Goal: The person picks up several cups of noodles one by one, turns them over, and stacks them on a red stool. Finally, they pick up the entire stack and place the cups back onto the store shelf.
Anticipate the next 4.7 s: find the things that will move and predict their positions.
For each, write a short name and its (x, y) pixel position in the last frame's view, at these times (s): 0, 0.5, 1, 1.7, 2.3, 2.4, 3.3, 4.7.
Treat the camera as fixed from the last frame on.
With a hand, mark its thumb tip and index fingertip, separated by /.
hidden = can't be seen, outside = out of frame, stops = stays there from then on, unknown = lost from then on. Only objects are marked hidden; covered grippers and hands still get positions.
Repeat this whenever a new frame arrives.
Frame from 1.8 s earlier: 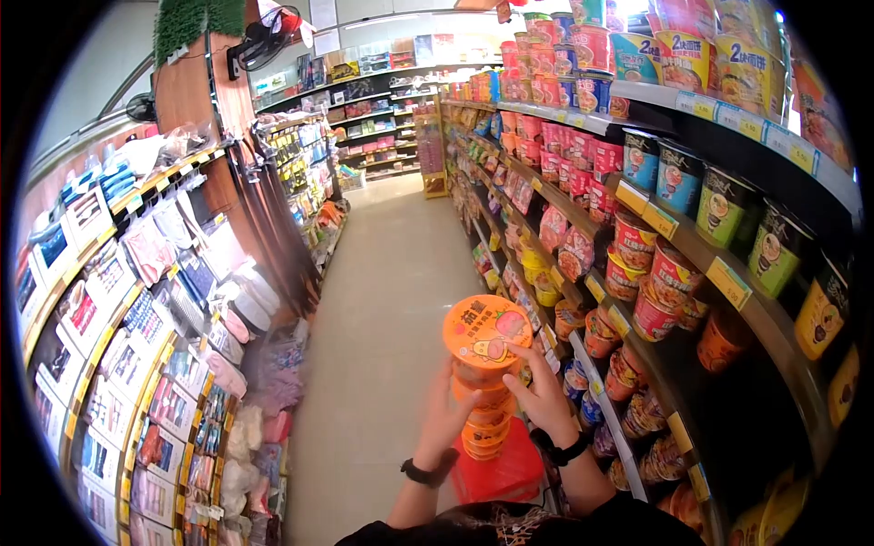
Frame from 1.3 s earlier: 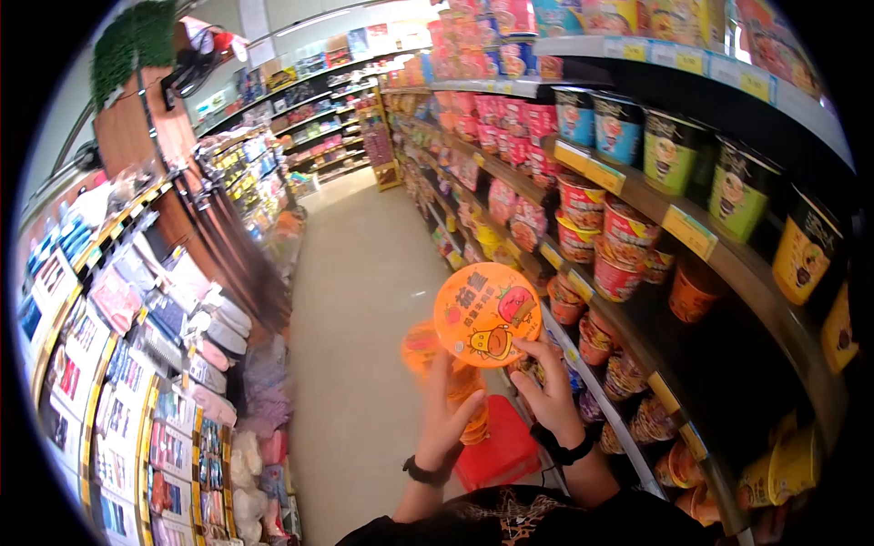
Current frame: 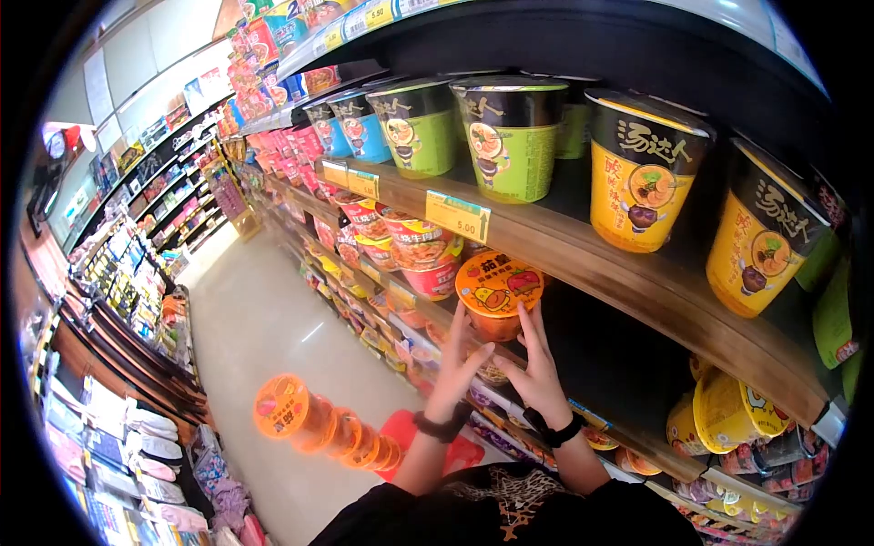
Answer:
orange noodle cup: (288, 408) (288, 408) (288, 408) (285, 412) (290, 417) (294, 415) (307, 400) (584, 347)
left hand: (491, 346)/(464, 302) (459, 364)/(425, 318) (301, 423)/(262, 399) (282, 452)/(261, 439) (287, 450)/(264, 433) (291, 451)/(266, 434) (303, 450)/(265, 420) (544, 380)/(535, 330)
right hand: (495, 358)/(524, 304) (481, 347)/(513, 300) (358, 398)/(360, 356) (292, 426)/(287, 409) (301, 427)/(301, 395) (306, 429)/(305, 394) (324, 434)/(325, 379) (595, 392)/(634, 353)

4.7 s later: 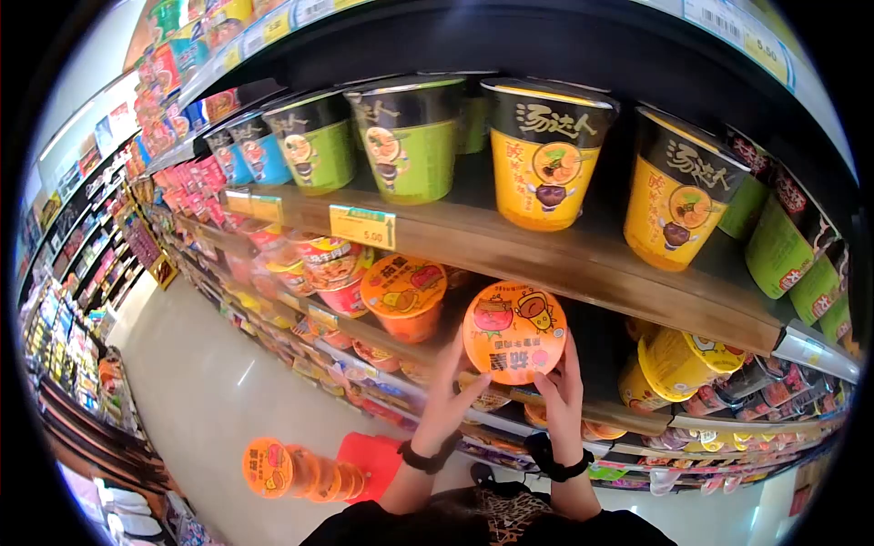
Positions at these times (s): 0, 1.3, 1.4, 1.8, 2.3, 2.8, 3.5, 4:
orange noodle cup: (515, 333) (504, 280) stops
orange noodle cup: (273, 468) (273, 468) (273, 468) (273, 468) (275, 468) (274, 474) (248, 471) (297, 447)
left hand: (482, 374)/(461, 327) (360, 413)/(312, 371) (331, 428)/(282, 389) (261, 476)/(222, 456) (268, 493)/(258, 493) (266, 497)/(254, 485) (251, 519)/(212, 495) (290, 507)/(239, 474)
right hand: (537, 374)/(567, 329) (381, 390)/(373, 363) (351, 407)/(340, 383) (282, 453)/(272, 433) (290, 467)/(286, 449) (290, 472)/(283, 450) (276, 493)/(263, 447) (334, 485)/(325, 436)

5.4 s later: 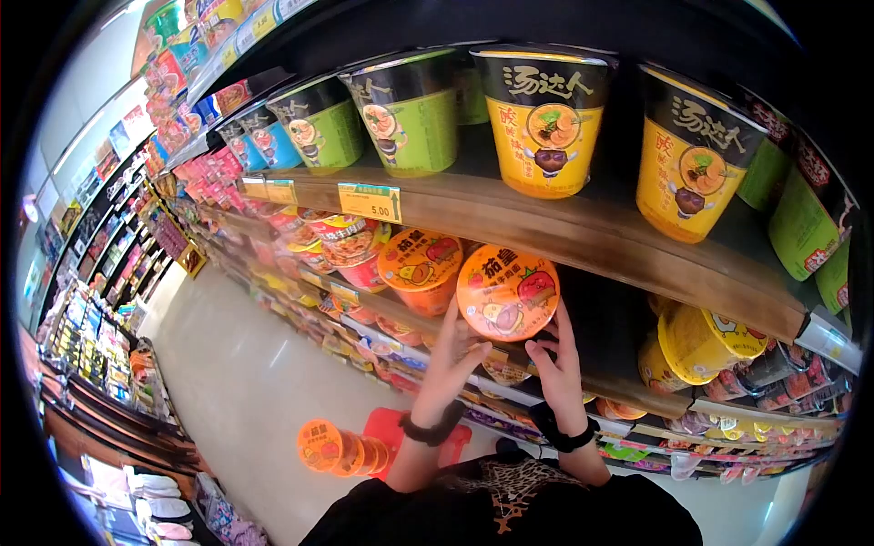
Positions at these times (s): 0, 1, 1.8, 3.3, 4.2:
orange noodle cup: (325, 446) (325, 446) (325, 446) (332, 458) (358, 453)
left hand: (488, 345)/(461, 293) (448, 384)/(406, 323) (288, 464)/(260, 447) (317, 477)/(310, 468) (353, 500)/(305, 454)
right hand: (528, 343)/(558, 298) (490, 366)/(518, 320) (326, 442)/(315, 416) (358, 445)/(349, 429) (397, 483)/(402, 422)

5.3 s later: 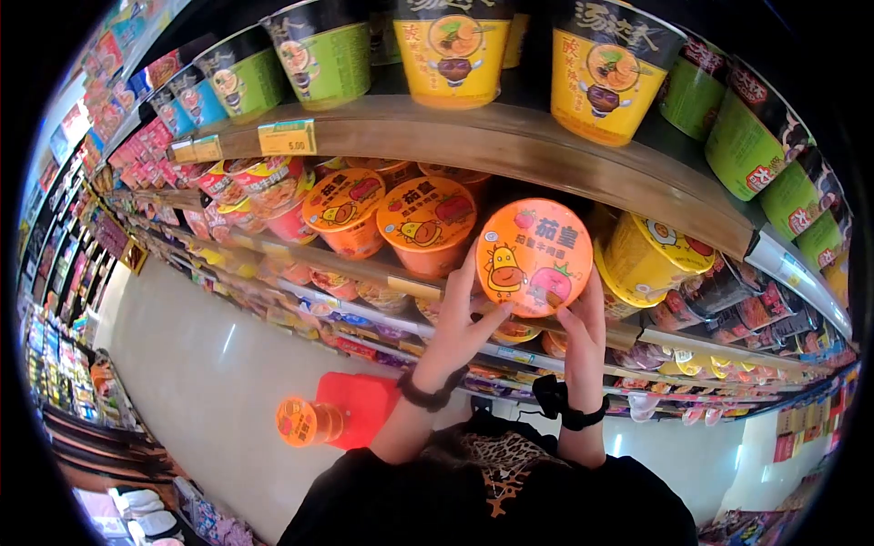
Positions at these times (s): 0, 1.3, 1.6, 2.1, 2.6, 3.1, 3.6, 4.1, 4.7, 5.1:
orange noodle cup: (534, 258) (535, 235) (536, 230) (533, 220) (530, 208) (535, 197) stops
left hand: (510, 306)/(477, 243) (509, 281)/(492, 236) (515, 266)/(494, 223) (539, 242)/(520, 199) (531, 259)/(507, 211) (385, 358)/(376, 311) (256, 456)/(240, 428) (246, 447)/(245, 436) (261, 435)/(269, 430) (274, 431)/(280, 425)
right hand: (560, 309)/(585, 259) (550, 291)/(553, 274) (544, 276)/(544, 253) (550, 248)/(546, 220) (545, 240)/(545, 212) (431, 313)/(424, 284) (284, 421)/(272, 404) (276, 416)/(270, 408) (304, 405)/(308, 388) (291, 415)/(292, 412)

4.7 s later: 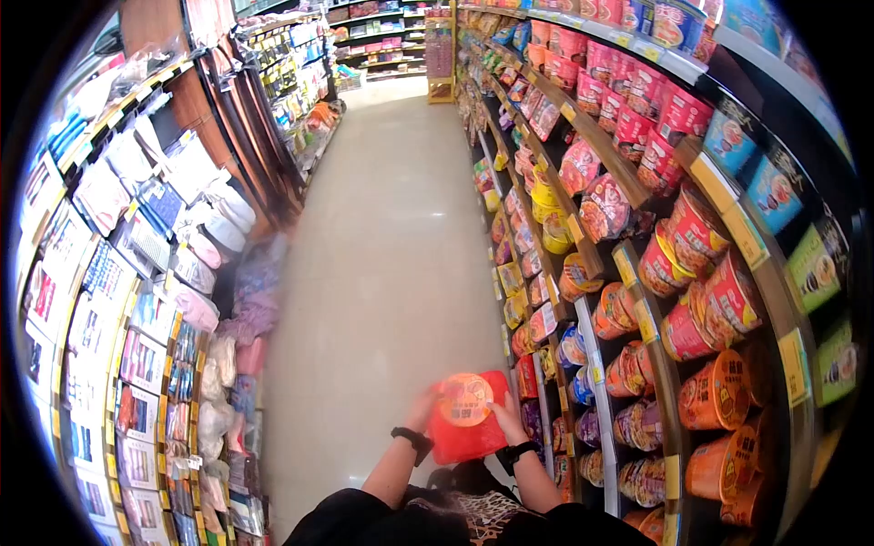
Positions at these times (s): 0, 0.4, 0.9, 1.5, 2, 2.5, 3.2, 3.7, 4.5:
orange noodle cup: (466, 400) (465, 400) (462, 396) (506, 452) (624, 521) (702, 545) (719, 528) stops
left hand: (446, 390)/(447, 386) (452, 393)/(456, 390) (432, 395)/(439, 386) (423, 501)/(437, 445) outside/(609, 508) outside/(716, 527) outside/(736, 509) outside/(723, 515) (456, 493)/(449, 437)
right hand: (489, 402)/(502, 390) (478, 401)/(478, 396) (489, 400)/(490, 389) (527, 529)/(568, 466) outside outside outside outside (574, 544)/(625, 520)

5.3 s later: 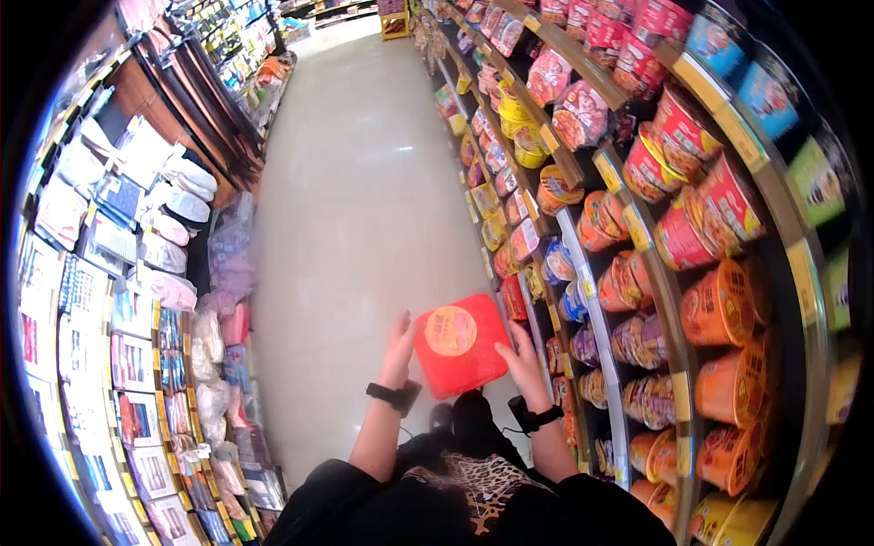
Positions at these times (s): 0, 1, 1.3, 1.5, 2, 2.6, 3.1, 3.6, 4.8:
orange noodle cup: (451, 332) (450, 327) (457, 322) (467, 316) (537, 408) (683, 471) (792, 388) (798, 345) (776, 389)
left hand: (420, 324)/(407, 311) (431, 337)/(429, 333) (428, 332)/(428, 323) (430, 331)/(435, 307) (467, 424)/(472, 360) (607, 472)/(649, 407) (728, 391)/(748, 321) (741, 357)/(763, 299) (394, 387)/(376, 332)
right hand: (498, 345)/(509, 321) (466, 338)/(463, 329) (479, 337)/(475, 329) (495, 334)/(491, 326) (550, 448)/(587, 393) (638, 511)/(690, 467) (737, 450)/(777, 403) (749, 393)/(776, 348) (563, 452)/(570, 408)

